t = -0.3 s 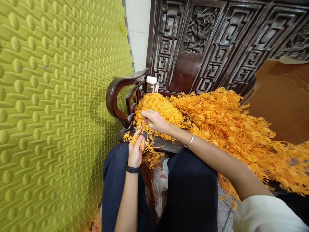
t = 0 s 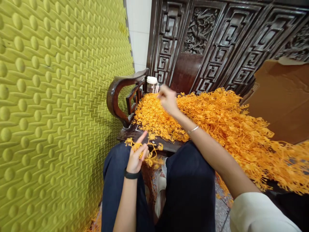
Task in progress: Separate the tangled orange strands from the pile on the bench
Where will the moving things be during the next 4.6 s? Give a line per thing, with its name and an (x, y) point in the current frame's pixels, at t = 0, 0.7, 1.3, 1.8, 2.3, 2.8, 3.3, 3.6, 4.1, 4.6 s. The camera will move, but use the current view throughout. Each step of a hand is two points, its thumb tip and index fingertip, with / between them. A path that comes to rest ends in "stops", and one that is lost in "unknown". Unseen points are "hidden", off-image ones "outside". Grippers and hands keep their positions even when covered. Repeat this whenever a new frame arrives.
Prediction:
tangled orange strand bunch: (146, 153) (152, 155) (149, 151) (154, 155) (146, 161) (158, 181) (160, 177) (159, 168) (155, 154) (157, 157)
left hand: (147, 142)/(147, 132) (152, 143)/(157, 141) (149, 143)/(151, 141) (153, 147)/(156, 147) (139, 155)/(140, 155) (152, 155)/(154, 166) (156, 151)/(157, 149) (152, 148)/(156, 143) (148, 146)/(150, 140) (154, 147)/(163, 145)
right hand: (161, 100)/(160, 101) (163, 104)/(165, 92) (153, 139)/(157, 140) (151, 144)/(162, 146) (146, 140)/(157, 152) (152, 115)/(159, 136) (157, 104)/(158, 92) (156, 109)/(156, 97) (154, 144)/(159, 144) (161, 141)/(162, 141)

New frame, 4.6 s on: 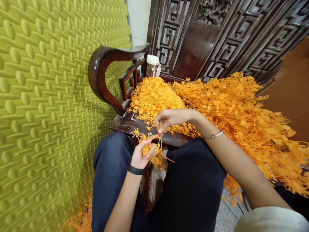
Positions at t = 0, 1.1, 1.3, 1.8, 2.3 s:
left hand: (151, 139)/(161, 137) (165, 145)/(168, 148) (161, 141)/(164, 142) (157, 140)/(159, 139) (156, 141)/(158, 142)
right hand: (159, 134)/(160, 133) (198, 70)/(196, 71) (192, 81)/(189, 79) (158, 100)/(158, 84) (142, 109)/(139, 105)

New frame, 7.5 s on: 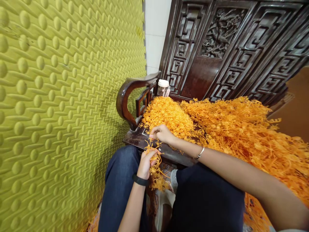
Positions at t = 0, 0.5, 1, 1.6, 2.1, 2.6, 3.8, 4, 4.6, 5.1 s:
tangled orange strand bunch: (154, 164) (165, 167) (158, 163) (163, 170) (161, 171) (169, 177) (164, 164) (162, 165) (164, 174) (165, 170)
left hand: (157, 149)/(160, 154) (169, 156)/(171, 159) (156, 151)/(161, 149) (168, 157)/(170, 156) (167, 156)/(171, 161) (176, 165)/(180, 172) (157, 159)/(157, 142) (158, 155)/(161, 147) (167, 157)/(175, 158) (160, 156)/(168, 149)
right hand: (150, 137)/(150, 138) (180, 104)/(179, 98) (162, 126)/(160, 126) (158, 160)/(154, 156) (163, 149)/(164, 146) (183, 98)/(184, 96) (156, 158)/(157, 155) (157, 153)/(158, 154) (188, 98)/(188, 99) (176, 112)/(177, 103)

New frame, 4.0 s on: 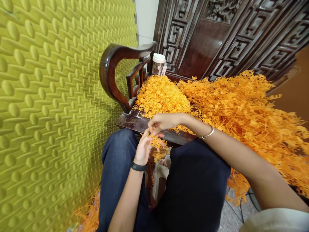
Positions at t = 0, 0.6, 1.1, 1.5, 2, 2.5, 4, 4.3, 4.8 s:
tangled orange strand bunch: (158, 146) (160, 154) (161, 150) (163, 148) (161, 146) (156, 148) (143, 143) (156, 154) (158, 147)
left hand: (153, 136)/(157, 129) (163, 138)/(170, 139) (156, 137)/(164, 130) (155, 147)/(157, 124) (155, 144)/(154, 125) (149, 132)/(157, 135) (137, 131)/(142, 131) (155, 138)/(163, 138) (149, 139)/(155, 123)
right hand: (153, 135)/(154, 135) (188, 73)/(188, 75) (173, 91)/(174, 81) (160, 100)/(157, 99) (156, 137)/(150, 138) (150, 129)/(147, 129) (139, 111)/(139, 107) (188, 71)/(190, 65) (172, 88)/(173, 80)

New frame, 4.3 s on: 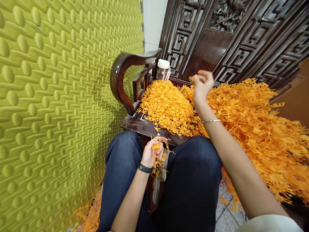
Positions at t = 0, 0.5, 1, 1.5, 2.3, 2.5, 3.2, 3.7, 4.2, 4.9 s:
tangled orange strand bunch: (159, 157) (160, 150) (160, 147) (160, 147) (156, 142) (155, 142) (158, 144) (164, 153) (157, 146) (160, 150)
left hand: (158, 141)/(165, 141) (152, 142)/(158, 126) (153, 148)/(153, 125) (155, 137)/(158, 131) (152, 132)/(151, 138) (151, 133)/(149, 138) (154, 133)/(152, 139) (163, 140)/(165, 143) (153, 141)/(156, 130) (157, 141)/(157, 125)
right hand: (192, 77)/(193, 71) (176, 93)/(176, 85) (156, 134)/(149, 134) (155, 133)/(157, 131) (156, 113)/(163, 107) (156, 113)/(163, 108) (162, 116)/(165, 110) (190, 90)/(195, 90) (170, 96)/(177, 82) (161, 133)/(158, 127)

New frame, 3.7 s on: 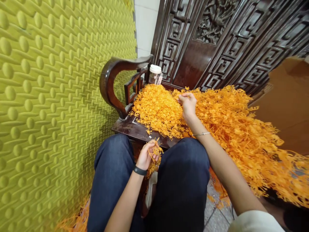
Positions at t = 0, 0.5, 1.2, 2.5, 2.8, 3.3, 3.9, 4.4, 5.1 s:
tangled orange strand bunch: (155, 157) (148, 149) (151, 153) (154, 158) (153, 153) (156, 157) (153, 155) (151, 146) (152, 147)
left hand: (155, 143)/(157, 147) (145, 145)/(148, 134) (149, 144)/(149, 129) (156, 144)/(156, 154) (152, 139)/(159, 142) (147, 137)/(152, 130) (144, 136)/(149, 129) (151, 138)/(154, 136) (146, 136)/(154, 137)
right hand: (180, 95)/(185, 95) (162, 100)/(168, 87) (152, 136)/(149, 131) (192, 87)/(194, 90) (174, 92)/(173, 90) (160, 117)/(160, 117) (157, 141)/(152, 139) (153, 130)/(155, 131) (180, 93)/(180, 91)

